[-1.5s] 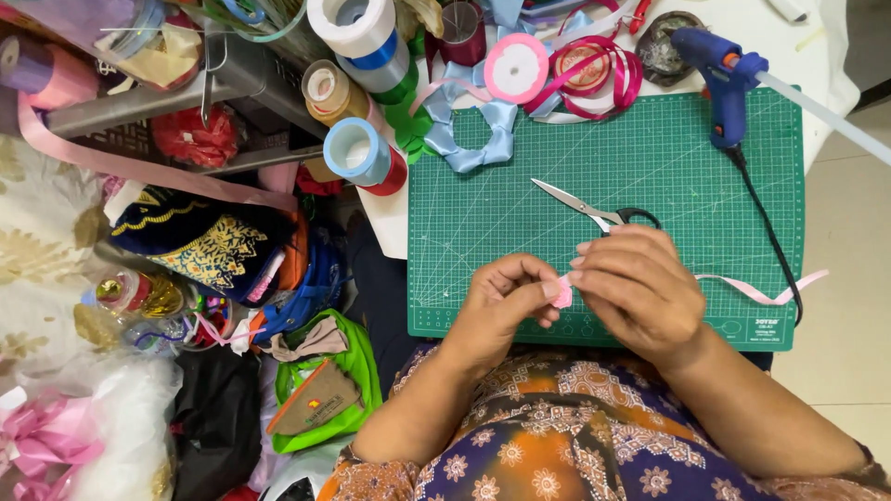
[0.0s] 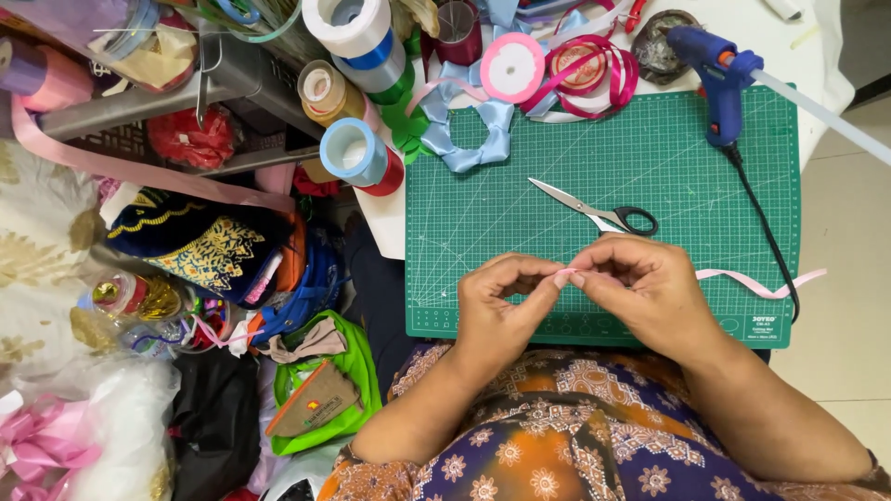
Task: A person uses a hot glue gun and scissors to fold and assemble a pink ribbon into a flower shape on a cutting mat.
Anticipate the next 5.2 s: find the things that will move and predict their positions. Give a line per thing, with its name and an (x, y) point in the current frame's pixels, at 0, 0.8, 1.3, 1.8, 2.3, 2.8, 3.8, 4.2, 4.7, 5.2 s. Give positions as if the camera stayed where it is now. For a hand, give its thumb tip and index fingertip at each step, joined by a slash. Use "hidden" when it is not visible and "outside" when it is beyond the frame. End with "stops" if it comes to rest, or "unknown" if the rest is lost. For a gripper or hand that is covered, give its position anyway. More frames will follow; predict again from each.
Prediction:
light pink ribbon with rolled flower end: (567, 277) (552, 277) (523, 266) (530, 265) (529, 269) (528, 269) (526, 270) (524, 267) (526, 266) (538, 270)
blue hot glue gun: (718, 72) (718, 72) (717, 66) (698, 276) (651, 294) (648, 293) (651, 289) (758, 101) (718, 67) (724, 70)
left hand: (563, 276)/(563, 267) (545, 275)/(547, 273) (517, 259)/(520, 264) (523, 258)/(526, 263) (523, 262)/(525, 262) (520, 262)/(522, 263) (519, 262)/(521, 263) (516, 261)/(520, 262) (520, 260)/(522, 260) (529, 261)/(531, 260)
right hand: (575, 277)/(572, 274) (587, 282)/(580, 246) (689, 89)/(712, 75) (686, 306)/(691, 263) (642, 315)/(643, 290) (638, 318)/(647, 292) (642, 312)/(651, 299) (738, 119)/(730, 130) (700, 92)/(723, 79) (595, 267)/(591, 264)

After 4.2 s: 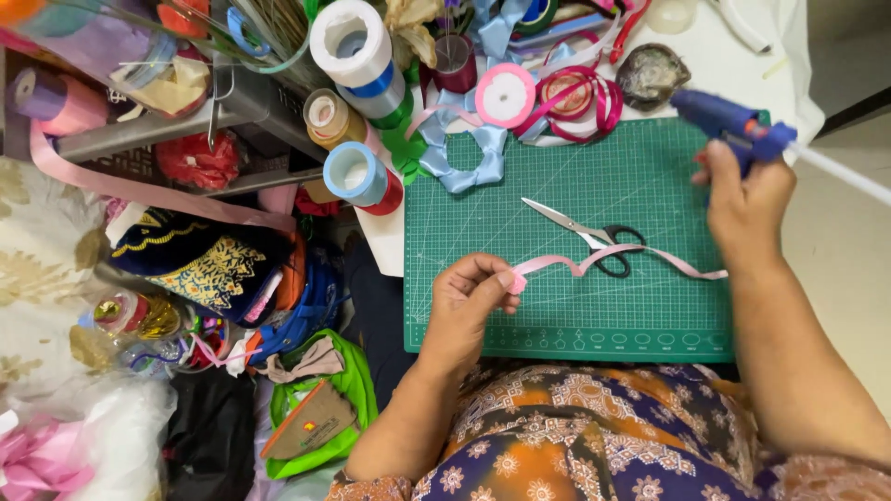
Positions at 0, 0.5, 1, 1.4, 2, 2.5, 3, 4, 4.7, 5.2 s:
light pink ribbon with rolled flower end: (518, 281) (519, 280) (531, 284) (544, 293) (548, 292) (549, 290) (551, 283) (545, 291) (546, 280) (553, 285)
blue hot glue gun: (732, 127) (696, 96) stops
left hand: (510, 276)/(514, 277) (513, 274)/(515, 275) (522, 275)/(525, 274) (538, 287)/(538, 282) (539, 288)/(541, 282) (541, 285)/(539, 281) (518, 271)/(541, 268) (536, 288)/(539, 283) (539, 279)/(539, 275) (551, 290)/(542, 264)
right hand: (716, 142)/(709, 153) (681, 118)/(701, 106) (584, 281)/(580, 277) (564, 270)/(547, 267) (561, 275)/(548, 279) (564, 274)/(552, 285) (562, 277)/(560, 277) (558, 282)/(552, 277) (558, 285)/(552, 280) (565, 288)/(560, 285)

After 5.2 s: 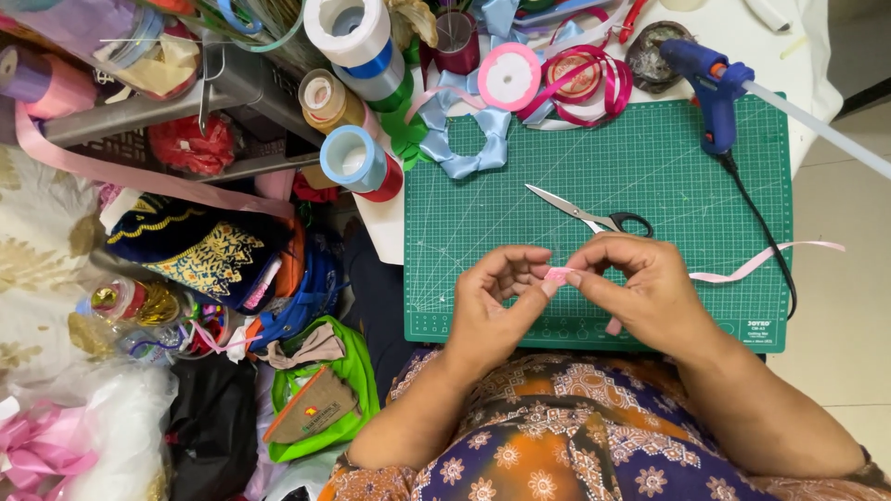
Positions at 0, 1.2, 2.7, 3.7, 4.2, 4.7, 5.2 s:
light pink ribbon with rolled flower end: (558, 276) (548, 285) (518, 276) (524, 282) (524, 282) (513, 271) (512, 269)
blue hot glue gun: (711, 78) (711, 78) (694, 310) (652, 310) (652, 309) (761, 179) (716, 78)
left hand: (556, 280)/(548, 253) (544, 278)/(547, 276) (513, 273)/(512, 277) (517, 275)/(519, 278) (517, 276)/(517, 276) (510, 267)/(511, 269) (508, 263)/(510, 266)
right hand: (570, 279)/(566, 276) (571, 286)/(569, 283) (672, 339)/(672, 311) (634, 333)/(639, 313) (634, 334)/(642, 316) (731, 197)/(717, 198) (695, 89)/(705, 85)

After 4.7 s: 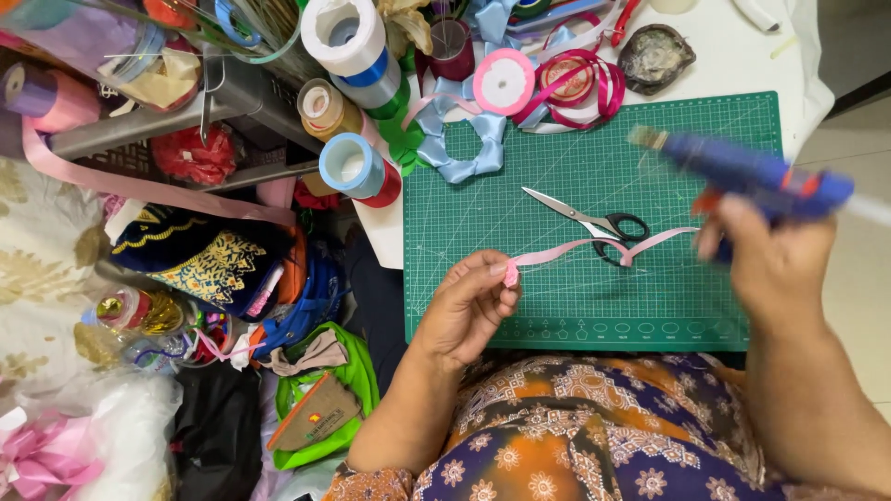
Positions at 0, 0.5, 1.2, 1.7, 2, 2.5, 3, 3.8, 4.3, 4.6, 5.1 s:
light pink ribbon with rolled flower end: (511, 273) (510, 270) (539, 284) (546, 278) (549, 276) (556, 275) (540, 280) (557, 285) (560, 283) stops
blue hot glue gun: (752, 177) (708, 80) stops
left hand: (507, 268)/(509, 270) (506, 265)/(507, 267) (535, 280)/(535, 280) (544, 277)/(541, 272) (545, 274)/(543, 271) (557, 285)/(550, 262) (533, 273)/(535, 274) (546, 280)/(549, 275) (555, 281)/(556, 273) (551, 277)/(549, 272) (559, 282)/(549, 258)
right hand: (724, 196)/(711, 197) (688, 91)/(698, 86) (564, 281)/(548, 253) (559, 276)/(549, 274) (562, 284)/(553, 278) (568, 273)/(568, 275) (571, 281)/(565, 256) (571, 281)/(565, 271) (575, 272)/(563, 267) (572, 271)/(557, 271) (568, 277)/(564, 272)

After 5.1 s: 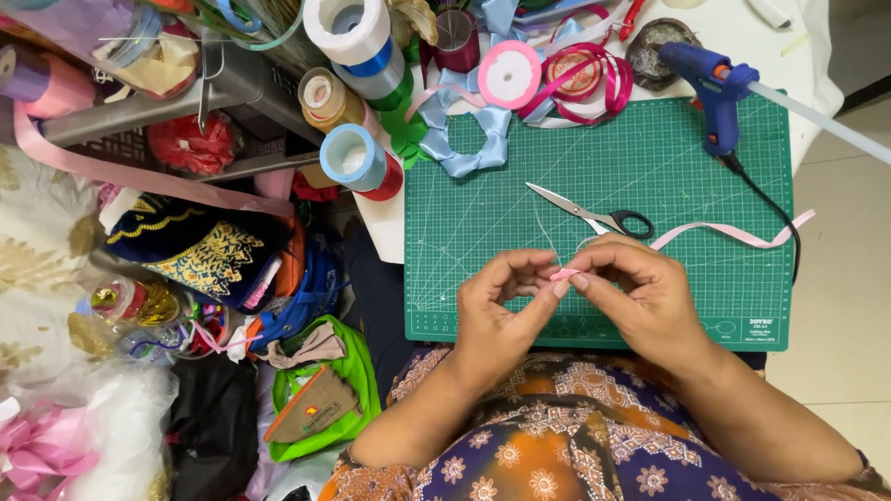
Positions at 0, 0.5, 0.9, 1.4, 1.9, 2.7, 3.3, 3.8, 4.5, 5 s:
light pink ribbon with rolled flower end: (564, 276) (565, 281) (563, 286) (558, 284) (562, 279) (562, 270) (564, 275) (551, 276) (523, 269) (529, 273)
blue hot glue gun: (714, 81) (714, 81) (714, 81) (714, 81) (714, 81) (714, 81) (714, 81) (714, 81) (718, 81) (682, 306)
left hand: (563, 281)/(553, 256) (562, 279)/(561, 272) (557, 285)/(558, 279) (552, 278)/(557, 279) (554, 276)/(553, 272) (561, 273)/(557, 266) (562, 274)/(561, 265) (545, 268)/(548, 269) (520, 260)/(523, 264) (526, 266)/(529, 272)
right hand: (572, 275)/(568, 270) (572, 281)/(571, 276) (574, 287)/(569, 268) (572, 277)/(569, 269) (572, 269)/(562, 262) (568, 270)/(562, 264) (569, 276)/(567, 273) (592, 266)/(581, 263) (705, 108)/(715, 96) (660, 335)/(653, 306)

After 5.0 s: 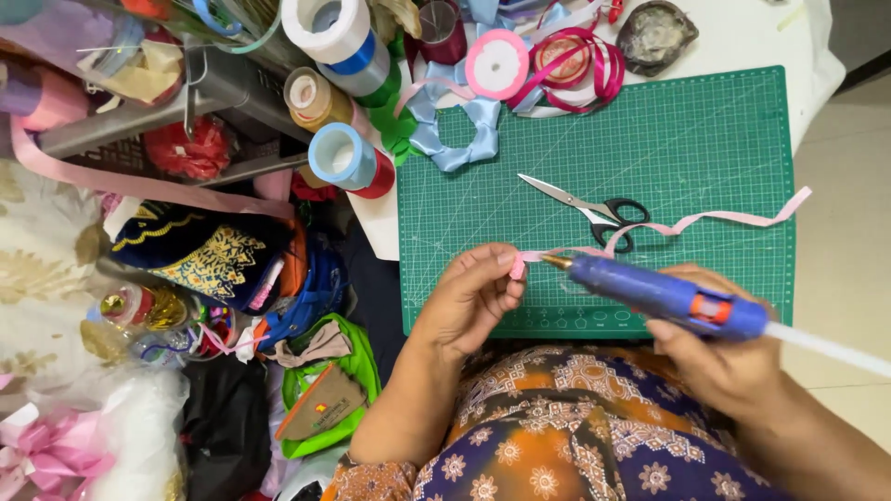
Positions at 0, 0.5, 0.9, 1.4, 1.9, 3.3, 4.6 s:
light pink ribbon with rolled flower end: (518, 266) (515, 267) (515, 266) (515, 266) (499, 253) (544, 273) (550, 275)
blue hot glue gun: (665, 295) (636, 294) (636, 295) (634, 295) (734, 151) (696, 65) (696, 65)
left hand: (515, 259)/(518, 265) (511, 259)/(515, 264) (511, 260)/(516, 265) (509, 261)/(515, 262) (494, 248)/(496, 249) (545, 269)/(541, 264) (553, 279)/(547, 271)
right hand: (651, 325)/(645, 295) (624, 318)/(630, 294) (624, 319)/(631, 301) (622, 320)/(631, 307) (712, 171)/(710, 173) (562, 265)/(545, 264) (561, 274)/(554, 277)

